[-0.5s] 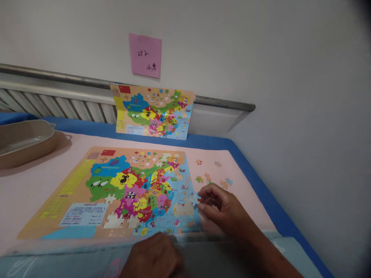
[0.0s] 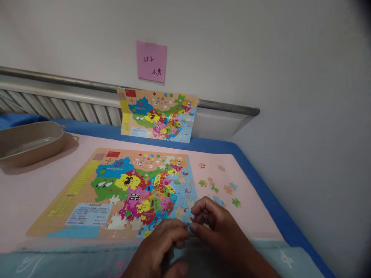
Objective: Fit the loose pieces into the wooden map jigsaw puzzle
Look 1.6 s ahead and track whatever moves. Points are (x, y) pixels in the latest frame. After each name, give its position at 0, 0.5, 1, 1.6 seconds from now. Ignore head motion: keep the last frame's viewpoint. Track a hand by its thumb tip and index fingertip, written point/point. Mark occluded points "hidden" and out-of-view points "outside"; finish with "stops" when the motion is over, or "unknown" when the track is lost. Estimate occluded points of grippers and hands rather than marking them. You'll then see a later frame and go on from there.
light blue jigsaw piece: (190, 219) (187, 226) (185, 230) (189, 228)
left hand: (184, 263)/(192, 241) (174, 240)/(180, 241) (173, 243)/(176, 249) (178, 258)/(180, 260)
right hand: (191, 224)/(194, 217) (191, 223)/(188, 218) (192, 230)/(190, 238) (200, 215)/(204, 227)

